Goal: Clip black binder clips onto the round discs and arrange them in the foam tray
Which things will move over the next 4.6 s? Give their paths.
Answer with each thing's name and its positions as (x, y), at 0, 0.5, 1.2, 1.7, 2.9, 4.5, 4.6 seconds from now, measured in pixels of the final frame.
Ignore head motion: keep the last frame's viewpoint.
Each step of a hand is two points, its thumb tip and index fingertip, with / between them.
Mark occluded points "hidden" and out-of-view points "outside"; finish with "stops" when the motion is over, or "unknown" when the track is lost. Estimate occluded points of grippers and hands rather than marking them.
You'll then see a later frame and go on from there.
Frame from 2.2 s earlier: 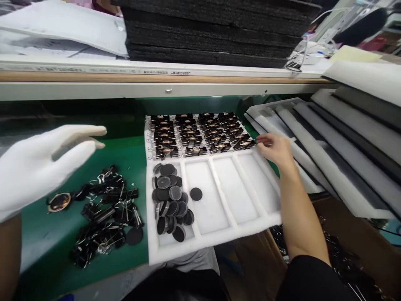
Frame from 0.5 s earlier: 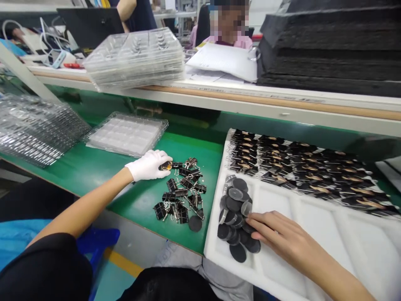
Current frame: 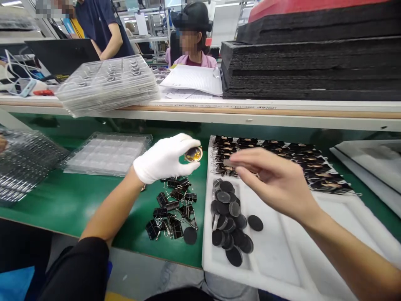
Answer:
rose-gold round watch case: (194, 154) (204, 153) (217, 151) (215, 162) (222, 146) (211, 157) (211, 157)
black round disc: (231, 162) (223, 141) (218, 150) (216, 162) (223, 146) (213, 159) (212, 159)
black binder clip: hidden hidden hidden (183, 169) (207, 145) (212, 168) (212, 168)
left hand: (193, 162)/(197, 146) (208, 161)/(211, 134) (197, 164)/(193, 156) (190, 162)/(174, 166) (199, 148)/(187, 160) (210, 145)/(192, 162) (211, 143)/(194, 161)
right hand: (237, 170)/(231, 166) (226, 147)/(223, 142) (216, 152)/(213, 147) (214, 161)/(212, 161) (222, 144)/(224, 142) (210, 159)/(211, 154) (209, 159)/(211, 155)

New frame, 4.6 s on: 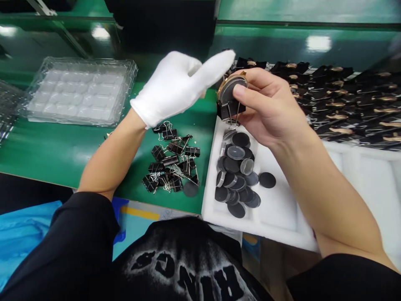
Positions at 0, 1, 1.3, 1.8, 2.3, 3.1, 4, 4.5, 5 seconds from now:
rose-gold round watch case: (232, 86) (278, 84) (286, 79) (259, 69) (273, 85) (241, 119) (241, 118) (268, 122) outside
black round disc: (234, 90) (269, 88) (271, 87) (263, 93) (255, 98) hidden hidden hidden hidden
black binder clip: (230, 110) (295, 89) (306, 85) (310, 79) (314, 73) hidden hidden (300, 129) outside
black binder clip: hidden (250, 84) (255, 85) (249, 71) (252, 84) (228, 119) (229, 118) (247, 123) outside
left hand: (237, 52)/(198, 99) (244, 91)/(222, 95) (245, 95)/(226, 98) (243, 64)/(224, 105) (244, 89)/(232, 96) (243, 129)/(253, 115) (238, 128)/(247, 118) (249, 137)/(258, 111) (248, 147)/(254, 110)
right hand: (231, 89)/(231, 83) (253, 99)/(254, 89) (253, 99)/(253, 93) (248, 88)/(243, 74) (255, 108)/(247, 95) (264, 74)/(256, 120) (259, 82)/(243, 112) (243, 131)/(242, 122) outside

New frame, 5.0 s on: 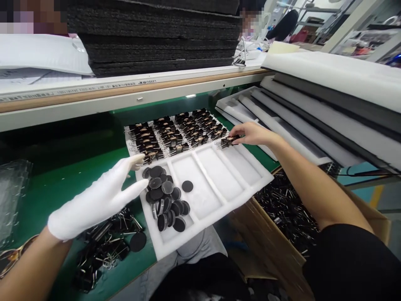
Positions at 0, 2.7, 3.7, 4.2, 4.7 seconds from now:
rose-gold round watch case: (229, 140) (223, 145) stops
black binder clip: (236, 137) (227, 143) stops
rose-gold round watch case: hidden hidden (34, 254) (51, 220) (116, 172)
left hand: (147, 184)/(144, 158) (44, 236)/(57, 222) (27, 271)/(12, 248) (67, 223)/(52, 194) (122, 173)/(107, 139)
right hand: (227, 144)/(227, 139) (180, 172)/(174, 167) unknown

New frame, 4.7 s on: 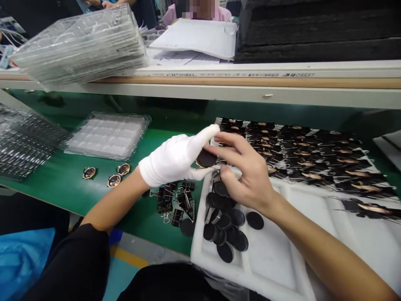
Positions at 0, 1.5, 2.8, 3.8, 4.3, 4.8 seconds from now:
rose-gold round watch case: (206, 159) (209, 161) (206, 179) (224, 154) (229, 142) (214, 157)
black round disc: (206, 156) (210, 161) (207, 182) (226, 154) (231, 142) (215, 160)
black binder clip: hidden hidden (205, 161) (213, 156) (223, 154) (211, 171)
left hand: (208, 162)/(219, 125) (205, 159)/(201, 154) (203, 170)/(177, 167) (207, 165)/(185, 169) (198, 160)/(182, 162) (201, 138)/(187, 157)
right hand: (217, 162)/(204, 146) (203, 161)/(203, 155) (204, 185)/(203, 178) (216, 160)/(217, 154) (223, 139)/(224, 142) (209, 163)/(204, 158)

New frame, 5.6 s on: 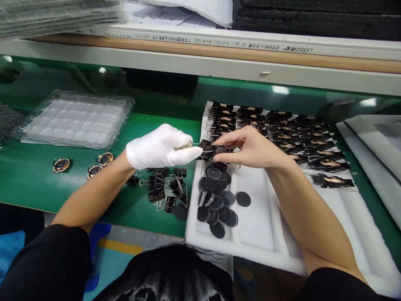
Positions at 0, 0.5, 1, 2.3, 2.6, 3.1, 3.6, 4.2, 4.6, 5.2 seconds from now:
rose-gold round watch case: (219, 152) (221, 153) (210, 139) (337, 187) (339, 189) hidden hidden (340, 194) stops
black round disc: (220, 156) (222, 157) (210, 137) hidden hidden hidden hidden hidden hidden hidden
black binder clip: (229, 152) (231, 153) (224, 139) (354, 190) (356, 192) hidden hidden (356, 197) stops
black binder clip: (206, 150) (209, 153) (200, 137) (324, 186) (326, 188) hidden hidden (323, 192) stops
rose-gold round watch case: (95, 171) (95, 171) (95, 171) (95, 171) (95, 171) (95, 171) (98, 175) (204, 156) (205, 137) (201, 144)
black round disc: (243, 198) (243, 198) (243, 198) (243, 198) (243, 198) hidden hidden (207, 151) (206, 140) (206, 144)
left hand: (197, 149)/(173, 152) (200, 155)/(177, 156) (205, 134)/(187, 150) (206, 154)/(207, 147) (173, 145)/(179, 137) (81, 155)/(86, 147) (105, 177)/(96, 160) (206, 155)/(214, 135) (206, 139)/(201, 138) (162, 150)/(153, 149)
right hand: (212, 162)/(211, 156) (212, 162)/(216, 161) (207, 161)/(208, 116) (341, 190)/(335, 183) (346, 193)/(346, 185) unknown

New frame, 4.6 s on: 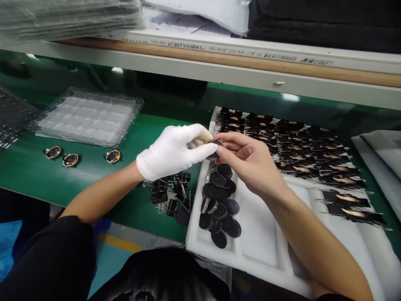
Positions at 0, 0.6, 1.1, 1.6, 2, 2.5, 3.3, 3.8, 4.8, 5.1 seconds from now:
rose-gold round watch case: (214, 144) (207, 150) (203, 163) (213, 148) (226, 137) (225, 140) (231, 133) (221, 155) (218, 156) (221, 151)
black round disc: (214, 146) (214, 151) (208, 164) (217, 149) (229, 138) (228, 141) (237, 132) (220, 154) (219, 156) (222, 151)
black binder clip: hidden (164, 156) (207, 143) (201, 136) (212, 140) (214, 144) (235, 146) (219, 172) (223, 171) (226, 166)
left hand: (214, 146)/(209, 145) (168, 152)/(159, 151) (205, 149)/(179, 151) (201, 143)/(178, 146) (206, 147)/(184, 151) (209, 147)/(187, 158) (158, 152)/(143, 153) (199, 127)/(179, 145) (211, 150)/(185, 152) (205, 146)/(180, 148)
right hand: (212, 150)/(213, 141) (209, 154)/(214, 146) (206, 167)/(209, 157) (217, 151)/(220, 143) (225, 141)/(230, 132) (222, 144)/(227, 135) (236, 123)/(232, 130) (217, 156)/(208, 155) (212, 160)/(210, 162) (216, 149)/(216, 157)

